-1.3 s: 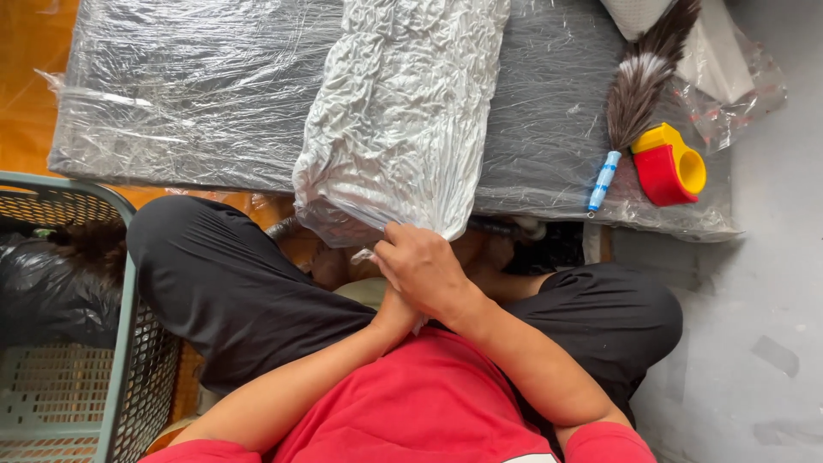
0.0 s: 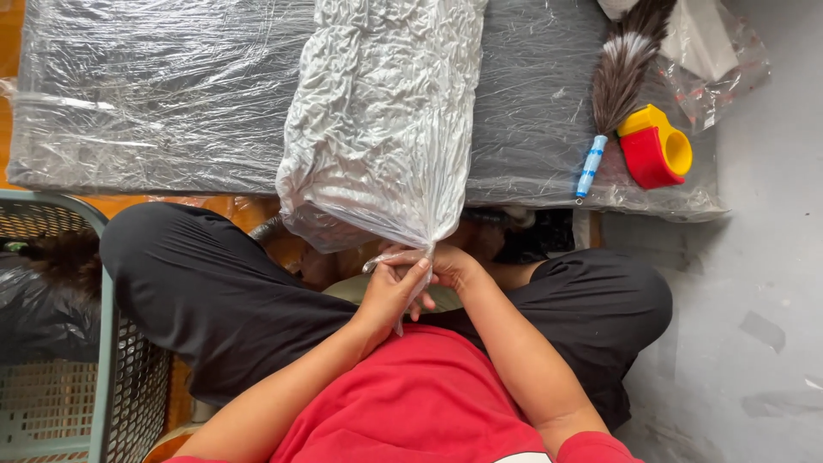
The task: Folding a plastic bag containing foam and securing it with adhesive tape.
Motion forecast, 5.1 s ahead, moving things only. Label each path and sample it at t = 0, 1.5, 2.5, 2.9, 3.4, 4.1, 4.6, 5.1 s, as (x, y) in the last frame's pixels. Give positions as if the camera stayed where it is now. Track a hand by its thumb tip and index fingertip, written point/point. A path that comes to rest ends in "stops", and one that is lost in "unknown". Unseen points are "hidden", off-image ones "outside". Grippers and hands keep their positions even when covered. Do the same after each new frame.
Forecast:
white foam in clear plastic bag: (383, 113) (388, 101) (394, 63) (412, 45) (414, 41) (413, 64) (417, 76) (412, 69)
left hand: (430, 260)/(427, 263) (412, 250)/(404, 241) (410, 234)/(414, 199) (443, 150)/(471, 127) (447, 160)/(442, 151) (454, 197)/(467, 152) (427, 176)/(438, 120) (420, 177)/(414, 131)
right hand: (397, 242)/(399, 237) (444, 241)/(435, 240) (448, 208)/(451, 209) (492, 171)/(510, 162) (453, 163)/(470, 124) (460, 186)/(473, 153) (452, 165)/(442, 138) (443, 143)/(451, 131)

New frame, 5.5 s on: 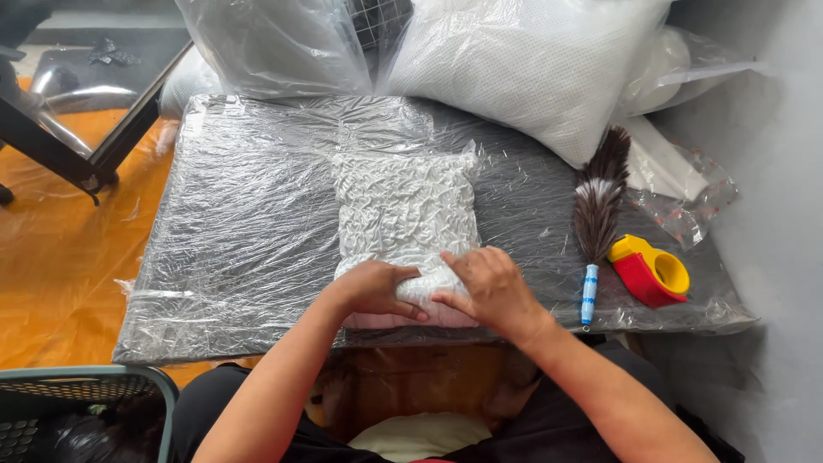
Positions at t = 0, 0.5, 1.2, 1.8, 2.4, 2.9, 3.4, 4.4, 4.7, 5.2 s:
white foam in clear plastic bag: (408, 240) (403, 239) (408, 232) (403, 227) (401, 215) (403, 210) (402, 219) (420, 270) (418, 249) (420, 245)
left hand: (424, 322)/(417, 284) (423, 312)/(415, 278) (422, 323)/(397, 244) (418, 301)/(393, 257) (417, 265)/(395, 233) (416, 248)/(394, 208) (410, 285)/(391, 224) (421, 314)/(403, 269) (415, 244)/(396, 244) (412, 207)/(396, 232)
right hand: (434, 296)/(444, 256) (424, 326)/(448, 271) (431, 304)/(445, 269) (425, 289)/(451, 246) (422, 275)/(445, 219) (427, 251)/(443, 216) (423, 274)/(446, 228) (437, 297)/(458, 275) (432, 239)/(455, 254) (434, 216)/(448, 238)

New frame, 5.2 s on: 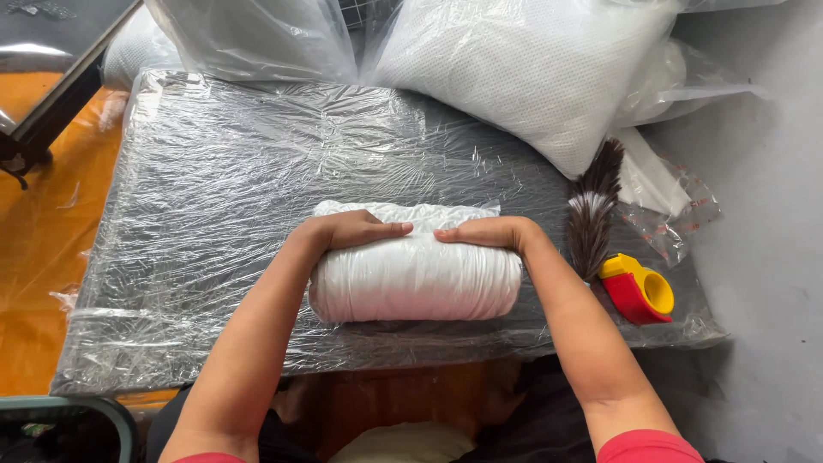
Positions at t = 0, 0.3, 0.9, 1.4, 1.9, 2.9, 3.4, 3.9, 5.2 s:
white foam in clear plastic bag: (415, 265) (420, 264) (411, 263) (417, 242) (419, 219) (414, 262) (415, 284) (423, 302) (446, 274)
left hand: (413, 230)/(390, 250) (418, 240)/(402, 223) (418, 262)/(395, 229) (423, 199)/(397, 206) (429, 167)/(387, 184) (418, 243)/(385, 226) (422, 357)/(394, 256) (404, 384)/(401, 268) (419, 333)/(438, 257)
right hand: (432, 234)/(443, 253) (441, 230)/(441, 242) (420, 260)/(435, 223) (416, 204)/(431, 201) (417, 151)/(431, 177) (417, 210)/(441, 191) (421, 283)/(449, 259) (424, 335)/(451, 292) (470, 327)/(472, 262)

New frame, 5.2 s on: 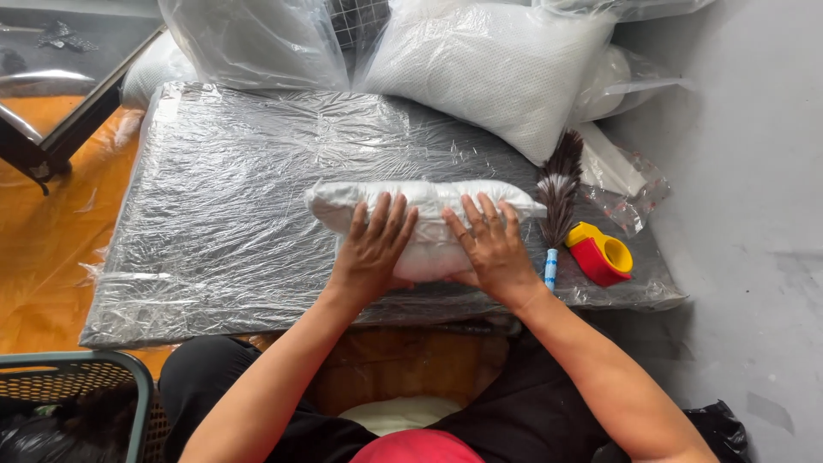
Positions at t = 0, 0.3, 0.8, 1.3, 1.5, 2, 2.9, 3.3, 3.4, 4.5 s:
red and yellow tape dispenser: (599, 253) (599, 253) (599, 253) (599, 253) (599, 253) (596, 250) (626, 206) (494, 207) (469, 209) (446, 213)
left hand: (405, 289)/(416, 211) (409, 272)/(424, 214) (422, 241)/(427, 213) (419, 245)/(447, 228) (419, 253)/(445, 236) (422, 256)/(446, 241) (421, 262)/(441, 246) (420, 263)/(441, 245) (421, 263)/(442, 245) (410, 259)/(424, 232)
right hand: (448, 278)/(444, 211) (447, 266)/(452, 213) (446, 263)/(452, 214) (448, 268)/(462, 221) (446, 275)/(462, 227) (590, 257)/(619, 241) (648, 195)/(632, 208) (518, 189)/(500, 201) (489, 185)/(474, 199) (448, 186)/(443, 200)

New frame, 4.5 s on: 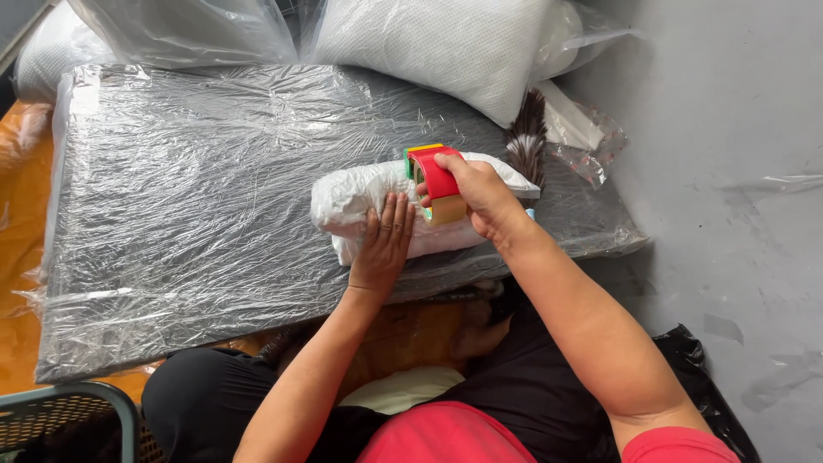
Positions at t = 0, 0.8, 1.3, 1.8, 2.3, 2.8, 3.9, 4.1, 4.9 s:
white foam in clear plastic bag: (414, 208) (412, 199) (415, 192) (414, 190) (419, 193) stops
red and yellow tape dispenser: (436, 183) (439, 209) (445, 247) (447, 290) (445, 298) (448, 302) (585, 230) (588, 217) (590, 215)
left hand: (402, 235)/(413, 205) (398, 218)/(409, 191) (398, 210)/(408, 182) (396, 214)/(404, 177) (401, 232)/(408, 186) (424, 266)/(412, 197) (422, 263)/(410, 191) stops
right hand: (436, 155)/(430, 170) (430, 202)/(432, 216) (448, 249)/(443, 255) (453, 299)/(444, 300) (451, 303)/(442, 308) (449, 301)/(443, 307) (581, 244)/(595, 244) (574, 230)/(592, 227) (407, 182)/(404, 159)

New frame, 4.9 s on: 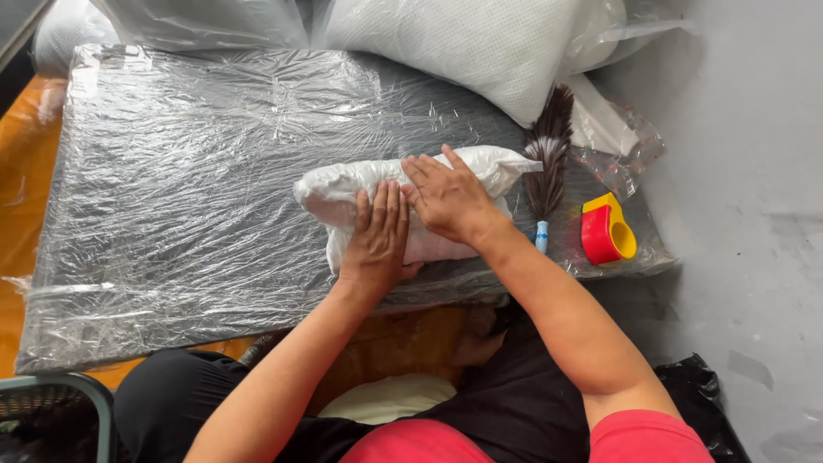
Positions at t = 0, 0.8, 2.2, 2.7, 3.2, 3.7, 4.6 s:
white foam in clear plastic bag: (414, 206) (414, 190) (419, 218) (419, 213) (414, 205) (408, 206) (399, 197)
left hand: (416, 268)/(403, 195) (419, 263)/(405, 165) (432, 203)/(428, 177) (412, 193)/(397, 156) (387, 264)/(316, 173) (374, 240)/(309, 167) (353, 204)/(308, 161)
right hand: (401, 189)/(402, 162) (420, 250)/(415, 178) (447, 211)/(436, 187) (454, 212)/(476, 162) (514, 155)/(500, 160) (499, 136)/(493, 150) (402, 256)/(410, 175)

